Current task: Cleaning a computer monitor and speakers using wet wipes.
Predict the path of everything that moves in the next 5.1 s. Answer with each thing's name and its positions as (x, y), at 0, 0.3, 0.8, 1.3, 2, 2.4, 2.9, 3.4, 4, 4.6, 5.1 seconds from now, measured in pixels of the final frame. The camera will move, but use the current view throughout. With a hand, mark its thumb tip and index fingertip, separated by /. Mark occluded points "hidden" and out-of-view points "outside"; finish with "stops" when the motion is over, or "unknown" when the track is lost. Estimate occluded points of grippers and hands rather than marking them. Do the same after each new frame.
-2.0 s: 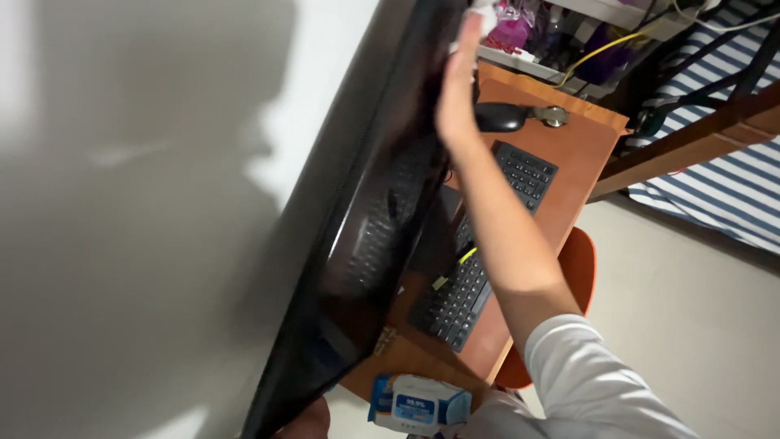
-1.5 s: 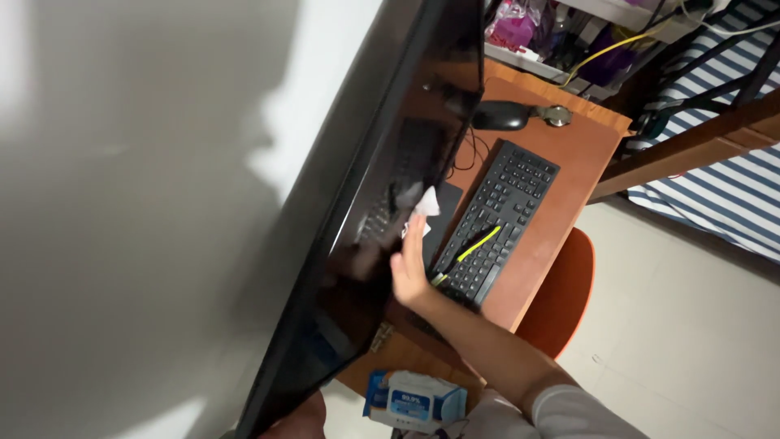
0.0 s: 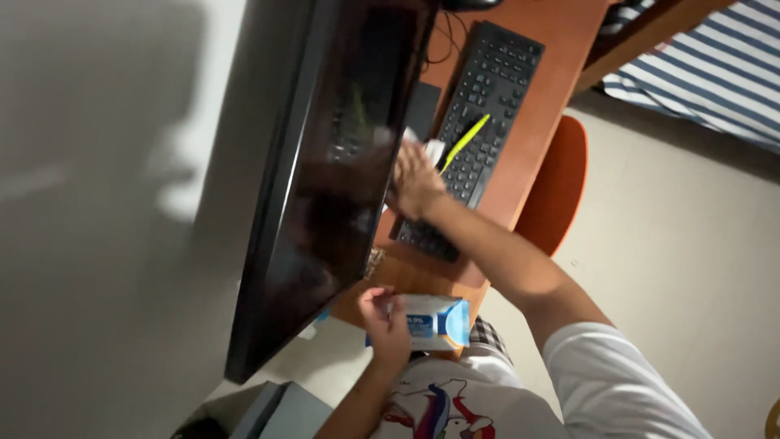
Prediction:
white wet wipe: (423, 151) (429, 102) (460, 157) (497, 125) (549, 81) (485, 216) (543, 80) (559, 72) (577, 64) (543, 43) (520, 37)
black keyboard: (470, 138) (470, 138) (460, 154) (477, 129) (479, 127) (460, 137) (456, 186) (441, 199) stops
wristwatch: outside outside outside outside outside outside outside outside outside (500, 106) (373, 363)
left hand: (398, 300)/(384, 290) (442, 277)/(405, 250) (462, 272)/(415, 224) (451, 279)/(422, 219) (464, 278)/(415, 223) (468, 268)/(414, 224) (444, 290)/(406, 248) (416, 177)/(396, 164) (556, 35)/outside (509, 112)/(489, 97) (373, 342)/(364, 349)
right hand: (385, 194)/(394, 156) (395, 131)/(398, 99) (484, 161)/(474, 150) (448, 229)/(440, 210) (519, 121)/(517, 92) (487, 260)/(474, 253) (534, 116)/(527, 80) (555, 94)/(546, 82) (560, 97)/(537, 82) (534, 96)/(520, 83) (398, 181)/(381, 175)

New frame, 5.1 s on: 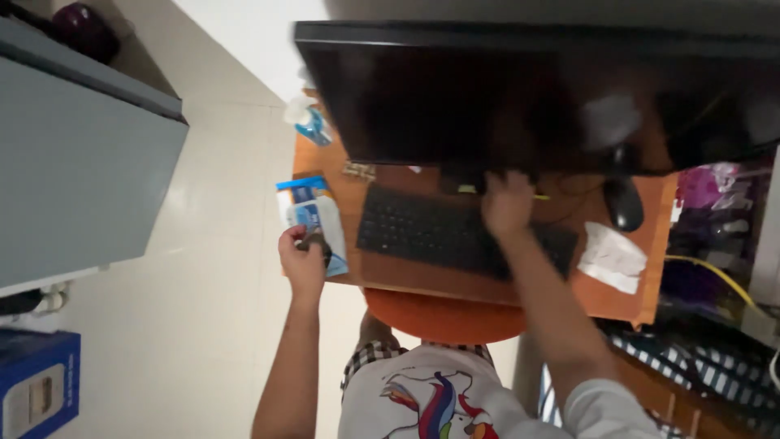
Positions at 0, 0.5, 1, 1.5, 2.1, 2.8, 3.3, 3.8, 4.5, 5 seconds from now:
blue and white wet wipes pack: (312, 224) (317, 225) (314, 233) (318, 237) (331, 237) (497, 333) (577, 408) (627, 401) outside outside
wristwatch: (316, 246) (315, 237) (316, 255) (307, 253) (317, 257) (486, 347) (578, 414) (624, 414) outside outside
small woven brown pouch: (358, 169) (358, 169) (358, 169) (358, 169) (378, 173) (578, 358) outside outside outside outside
left hand: (315, 233)/(302, 228) (321, 236)/(293, 228) (312, 241)/(290, 221) (309, 239)/(308, 225) (315, 249)/(315, 221) (501, 347)/(518, 322) (603, 417)/(605, 403) (655, 423)/(665, 396) (539, 397)/(535, 371) (400, 204)/(354, 172)
right hand: (491, 192)/(491, 175) (470, 193)/(478, 184) (404, 172)/(405, 168) (364, 152)/(384, 167) (382, 164)/(390, 165) (595, 356)/(588, 344) outside outside outside (551, 299)/(553, 291)

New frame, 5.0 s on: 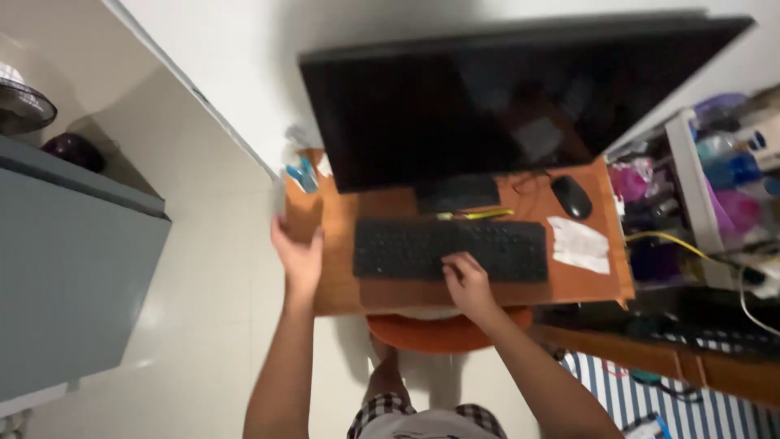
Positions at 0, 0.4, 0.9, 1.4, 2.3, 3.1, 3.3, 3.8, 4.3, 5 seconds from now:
white wet wipe: (579, 245) (579, 245) (579, 245) (579, 245) (579, 245) (579, 245) (579, 245) (579, 245) (579, 245) (556, 161)
small blue spray bottle: (301, 172) (287, 171) (425, 238) (477, 234) (580, 303) (614, 328) (619, 328) (634, 313) stops
white-capped pill bottle: hidden hidden hidden (569, 113) (618, 351) (634, 401) (634, 394) (649, 387) (648, 350) (648, 350)
left hand: (321, 230)/(279, 216) (303, 163)/(281, 146) (455, 230)/(442, 212) (515, 226)/(500, 203) (629, 317)/(626, 287) (648, 342)/(646, 316) (645, 346)/(643, 311) (564, 366)/(559, 334) (525, 322)/(513, 290) (367, 148)/(341, 133)
right hand: (448, 267)/(447, 261) (444, 233)/(443, 228) (559, 204)/(561, 201) (571, 117)/(591, 97) (637, 344)/(667, 347) (654, 393)/(673, 404) (654, 388)/(672, 399) (660, 380)/(689, 384) (595, 343)/(604, 335) (552, 158)/(555, 152)

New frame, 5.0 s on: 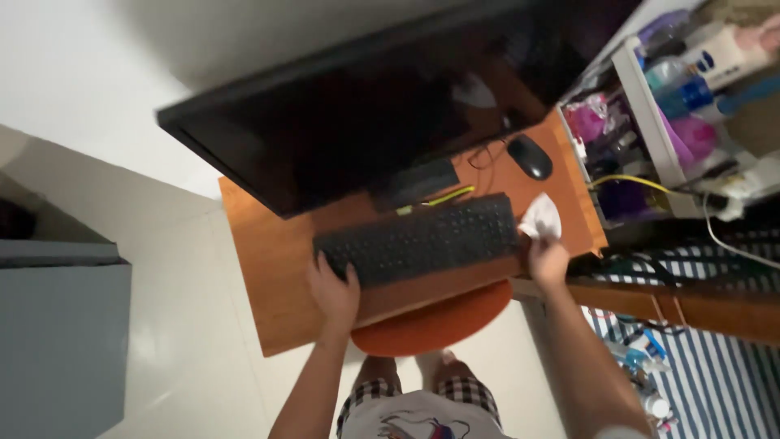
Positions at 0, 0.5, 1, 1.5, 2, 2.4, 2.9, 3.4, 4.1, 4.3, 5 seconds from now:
white wet wipe: (541, 219) (415, 189) (388, 213) (367, 185) (373, 195) (372, 182) (380, 195) (308, 226) (338, 197) (340, 246) (345, 186)
crumpled white tissue: hidden hidden (284, 194) (283, 186) (300, 174) (298, 188) (322, 185) hidden hidden hidden hidden
folded pink banknotes: hidden hidden hidden (362, 155) (362, 155) (362, 155) (315, 188) (265, 224) (298, 233) (302, 228) (305, 233)
left hand: (349, 265)/(321, 251) (298, 260)/(273, 248) (315, 204)/(318, 178) (337, 200)/(329, 166) (357, 180)/(359, 154) (346, 189)/(343, 183) (370, 179)/(371, 173) (256, 224)/(256, 226) (286, 234)/(288, 236) (291, 229)/(292, 231) (293, 231)/(295, 234)
right hand: (538, 237)/(540, 229) (387, 198)/(396, 189) (368, 219)/(372, 218) (361, 218)/(362, 191) (357, 214)/(377, 197) (366, 190)/(384, 163) (353, 220)/(382, 189) (298, 260)/(299, 227) (323, 234)/(341, 204) (327, 279)/(334, 250) (314, 196)/(329, 167)

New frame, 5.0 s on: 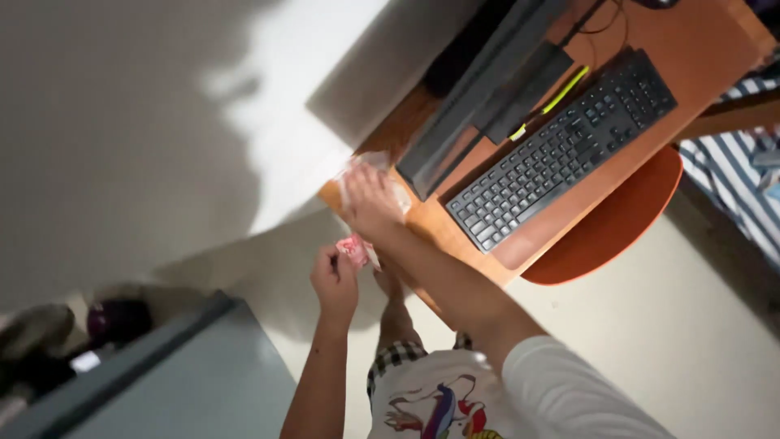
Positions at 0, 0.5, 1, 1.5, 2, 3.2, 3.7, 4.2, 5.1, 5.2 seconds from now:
white wet wipe: (372, 183) (388, 211) (500, 315) (458, 241) (447, 292) (772, 350) outside outside (727, 192) (690, 186)
crumpled white tissue: hidden hidden hidden hidden hidden (706, 301) (725, 225) (761, 205) outside outside
folded pink banknotes: (353, 250) (370, 257) (430, 300) (413, 311) (421, 329) (655, 270) (689, 194) (765, 161) hidden hidden
left hand: (340, 254)/(343, 256) (360, 255)/(361, 255) (423, 292)/(424, 289) (394, 304)/(405, 302) (399, 319)/(412, 317) (652, 260)/(653, 256) (689, 194)/(691, 193) (737, 171)/(721, 159) (589, 285)/(570, 269) (560, 273)/(541, 259)
right hand: (348, 203)/(348, 167) (362, 231)/(374, 201) (466, 328)/(494, 308) (401, 251)/(419, 211) (418, 314)/(425, 278) outside outside outside (725, 205)/(719, 182) (664, 206)/(663, 182)

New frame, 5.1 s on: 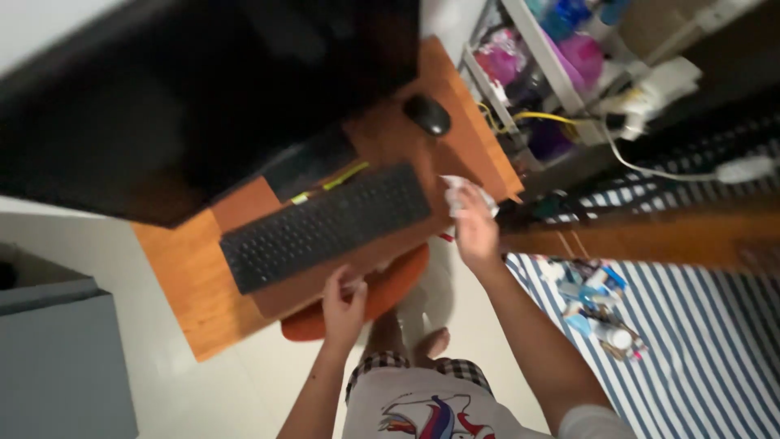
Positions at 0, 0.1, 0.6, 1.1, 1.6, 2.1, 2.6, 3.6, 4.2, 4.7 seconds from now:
white wet wipe: (468, 196) (451, 194) (468, 180) (467, 177) (361, 155) hidden hidden hidden hidden hidden
coiled white cable: hidden hidden hidden hidden hidden (321, 169) (293, 194) (335, 180) (290, 199) (306, 230)
left hand: (363, 285)/(350, 267) (340, 270)/(326, 255) (343, 171)/(342, 159) (343, 158)/(340, 155) (338, 175)/(335, 173) (320, 176)/(318, 169) (284, 205)/(286, 201) (312, 166)/(310, 176) (291, 203)/(288, 203) (301, 223)/(301, 224)
right hand: (466, 207)/(464, 187) (431, 210)/(431, 188) (444, 200)/(444, 172) (450, 199)/(444, 170) (373, 166)/(374, 154) (356, 146)/(360, 152) (355, 144)/(350, 129) (360, 136)/(352, 122) (349, 128)/(356, 123) (356, 128)/(362, 128)

